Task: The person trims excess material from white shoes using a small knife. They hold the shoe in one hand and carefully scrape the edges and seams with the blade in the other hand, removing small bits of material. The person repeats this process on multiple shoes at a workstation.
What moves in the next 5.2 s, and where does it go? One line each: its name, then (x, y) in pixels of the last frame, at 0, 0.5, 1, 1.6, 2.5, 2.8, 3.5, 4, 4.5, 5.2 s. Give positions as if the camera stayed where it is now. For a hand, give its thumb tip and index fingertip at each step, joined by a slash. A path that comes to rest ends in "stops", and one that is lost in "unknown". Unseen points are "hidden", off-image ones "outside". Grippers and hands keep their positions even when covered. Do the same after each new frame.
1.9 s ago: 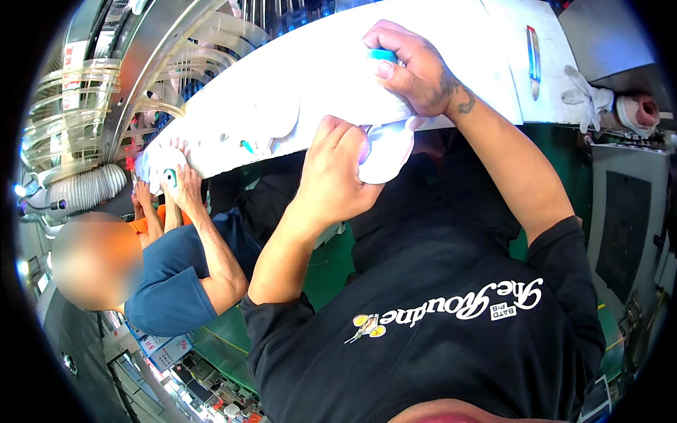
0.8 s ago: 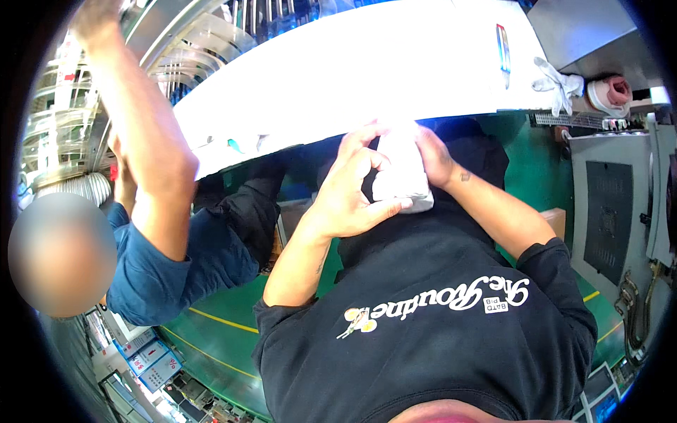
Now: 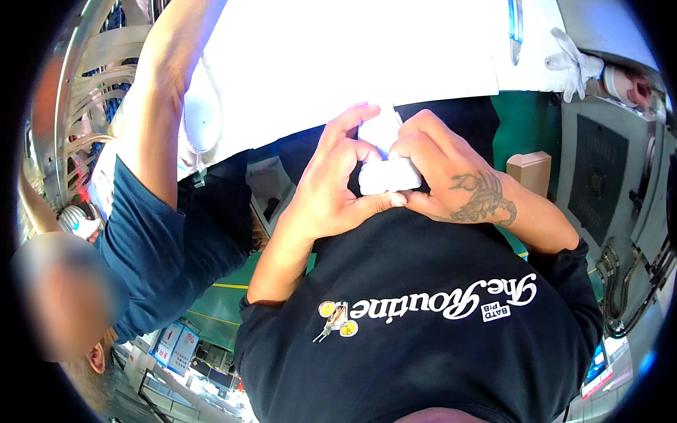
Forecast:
white shoe on a teal last: (385, 153) (380, 149) (380, 145) (378, 163) (363, 135) (372, 133) (268, 156) (276, 147) (265, 142) (253, 141)
left hand: (400, 200)/(379, 160) (399, 199)/(362, 154) (403, 189)/(363, 141) (408, 201)/(364, 109) (399, 167)/(358, 91) (402, 161)/(382, 103) (315, 188)/(245, 132) (315, 186)/(263, 122) (286, 175)/(238, 126) (272, 175)/(224, 125)
right hand: (398, 192)/(400, 156) (385, 180)/(396, 144) (388, 185)/(395, 128) (394, 202)/(368, 99) (384, 172)/(328, 28) (375, 163)/(338, 34) (309, 163)/(287, 156) (310, 165)/(308, 142) (303, 133)/(306, 117) (294, 135)/(301, 119)

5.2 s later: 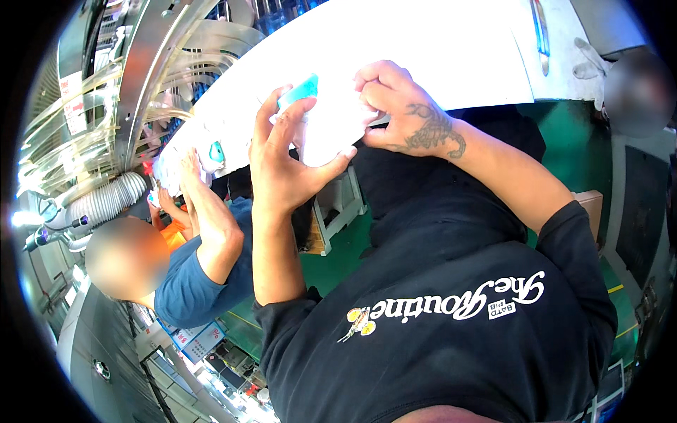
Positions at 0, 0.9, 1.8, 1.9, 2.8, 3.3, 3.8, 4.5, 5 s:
white shoe on a teal last: (331, 121) (329, 99) (339, 97) (341, 96) (351, 123) (356, 132) (365, 132) (368, 139) (365, 141)
blue utility knife: (541, 34) (541, 34) (541, 34) (541, 34) (477, 29) (388, 51) (425, 83) (431, 84) (411, 61)
left hand: (342, 151)/(311, 101) (347, 128)/(309, 81) (349, 123)/(329, 77) (351, 123)/(334, 77) (357, 157)/(321, 102) (368, 155)/(340, 97) (375, 157)/(353, 92) (385, 162)/(363, 92) (377, 164)/(361, 110)
right hand: (364, 125)/(371, 109) (354, 124)/(354, 57) (347, 115)/(356, 64) (348, 113)/(356, 63) (467, 3)/outside outside/(375, 47) (466, 30)/(435, 68) (467, 35)/(438, 69) (442, 9)/(404, 50)

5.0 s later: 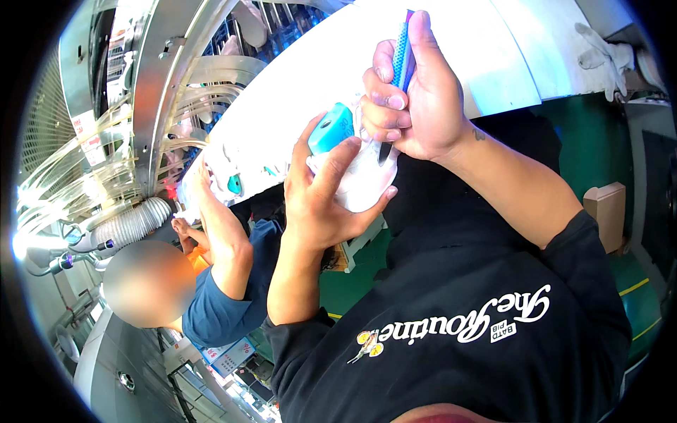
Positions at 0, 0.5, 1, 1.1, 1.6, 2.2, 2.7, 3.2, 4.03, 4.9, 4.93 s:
white shoe on a teal last: (365, 167) (350, 163) (351, 158) (354, 164) (450, 97) (374, 66) (370, 73) (374, 75) (374, 72) (381, 70) (383, 74)
blue utility knife: (399, 80) (380, 82) (376, 79) (370, 81) (505, 18) (476, 37) (380, 27) (408, 47) (427, 37) (412, 44) (414, 48)
left hand: (381, 187)/(357, 137) (371, 180)/(336, 131) (372, 181)/(343, 141) (374, 177)/(346, 134) (462, 142)/(453, 72) (371, 91)/(341, 45) (385, 105)/(341, 55) (389, 105)/(347, 59) (386, 103)/(347, 56) (390, 109)/(352, 47) (392, 109)/(355, 46)
right hand: (425, 16)/(388, 70) (406, 16)/(377, 77) (401, 17)/(372, 71) (393, 15)/(366, 71) outside/(488, 12) (443, 6)/(450, 32) outside/(373, 12) outside/(398, 40) outside/(425, 19) outside/(407, 32) outside/(410, 33)

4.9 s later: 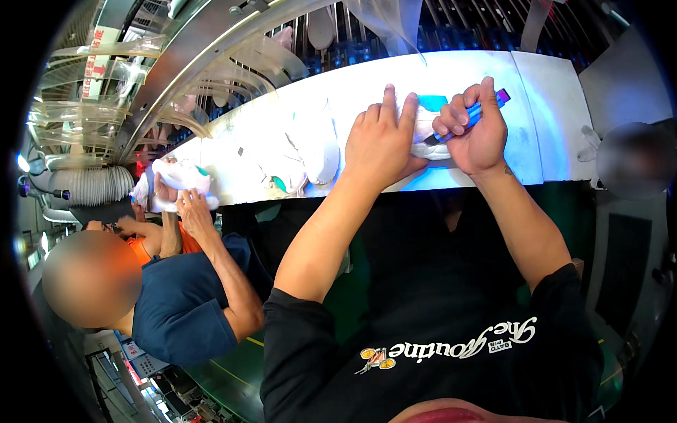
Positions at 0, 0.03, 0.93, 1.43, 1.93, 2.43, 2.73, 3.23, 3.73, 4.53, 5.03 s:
white shoe on a teal last: (426, 127) (427, 131) (433, 140) (432, 146) (433, 152) (434, 154) (433, 156) (408, 168) (399, 162) (427, 153) (414, 192)
blue utility knife: (469, 116) (469, 120) (515, 124) (463, 112) (488, 119) (491, 149) (527, 128) (513, 130) stops
left hand: (419, 163)/(413, 98) (420, 163)/(414, 98) (416, 164)/(420, 125) (409, 167)/(421, 126) (423, 174)/(426, 130) (437, 166)/(422, 135) (434, 165)/(416, 143) (424, 184)/(383, 153) (419, 182)/(375, 147) (434, 173)/(411, 133) (402, 247)/(396, 128)
right hand: (494, 82)/(472, 106) (496, 83)/(474, 108) (487, 122)/(487, 112) (440, 117)/(457, 100) (491, 71)/(469, 104) (506, 109)/(483, 137) (529, 95)/(518, 102) (454, 153)/(452, 123) (415, 192)/(396, 127) (429, 182)/(436, 126) (415, 253)/(423, 133)

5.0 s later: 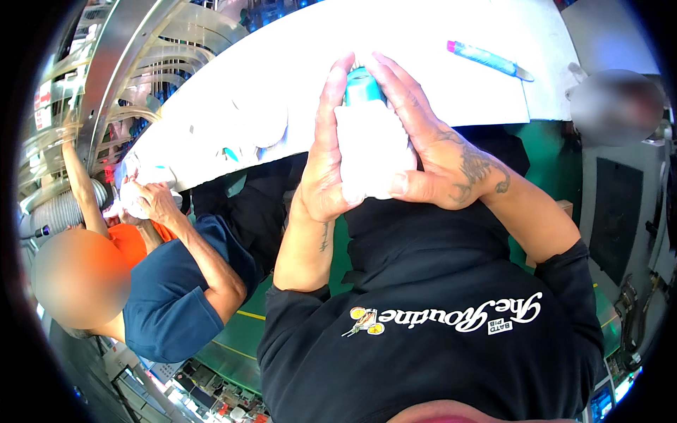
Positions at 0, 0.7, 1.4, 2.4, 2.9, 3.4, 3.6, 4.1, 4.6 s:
white shoe on a teal last: (370, 137) (328, 130) (389, 125) (391, 130) (386, 134) (368, 113) (384, 103) (422, 107) (392, 98)
blue utility knife: (490, 60) (486, 58) (499, 63) (470, 117) (474, 95) (416, 103) (477, 37) (455, 81) (446, 92)
left hand: (363, 209)/(339, 63) (364, 168)/(303, 107) (393, 168)/(386, 100) (392, 168)/(399, 100) (394, 172)/(389, 125) (402, 150)/(383, 99) (398, 139)/(376, 88) (429, 151)/(422, 105) (394, 156)/(374, 107)
right hand: (384, 211)/(375, 65) (458, 65)/(467, 37) (487, 1)/(465, 28) (476, 51)/(486, 91) (495, 45)/(492, 76) (455, 11)/(453, 49) outside/(449, 17) (426, 139)/(443, 73) (425, 122)/(443, 78)

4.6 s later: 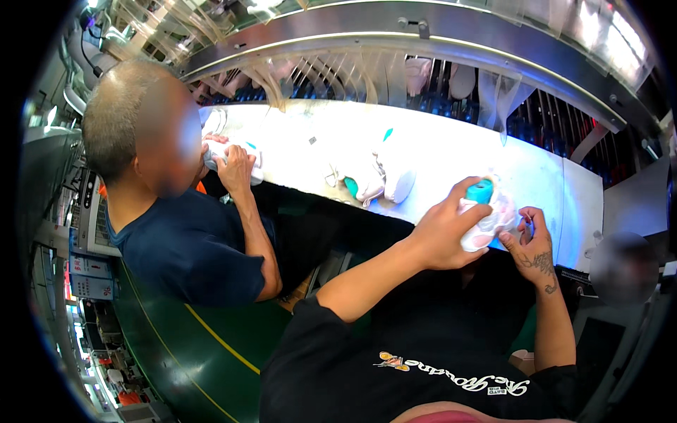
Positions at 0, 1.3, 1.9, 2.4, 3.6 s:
white shoe on a teal last: (491, 215) (440, 218) (438, 226) (465, 213) (427, 192)
blue utility knife: (526, 224) (490, 225) (487, 223) (518, 223) (560, 219)
left hand: (480, 251)/(488, 215) (432, 250)/(445, 211) (442, 253)/(435, 213) (457, 248)/(459, 181) (411, 213)/(395, 159)
right hand: (499, 239)/(518, 216) (441, 254)/(469, 174) (441, 242)/(464, 193) (471, 230)/(485, 191) (452, 212)/(471, 172)

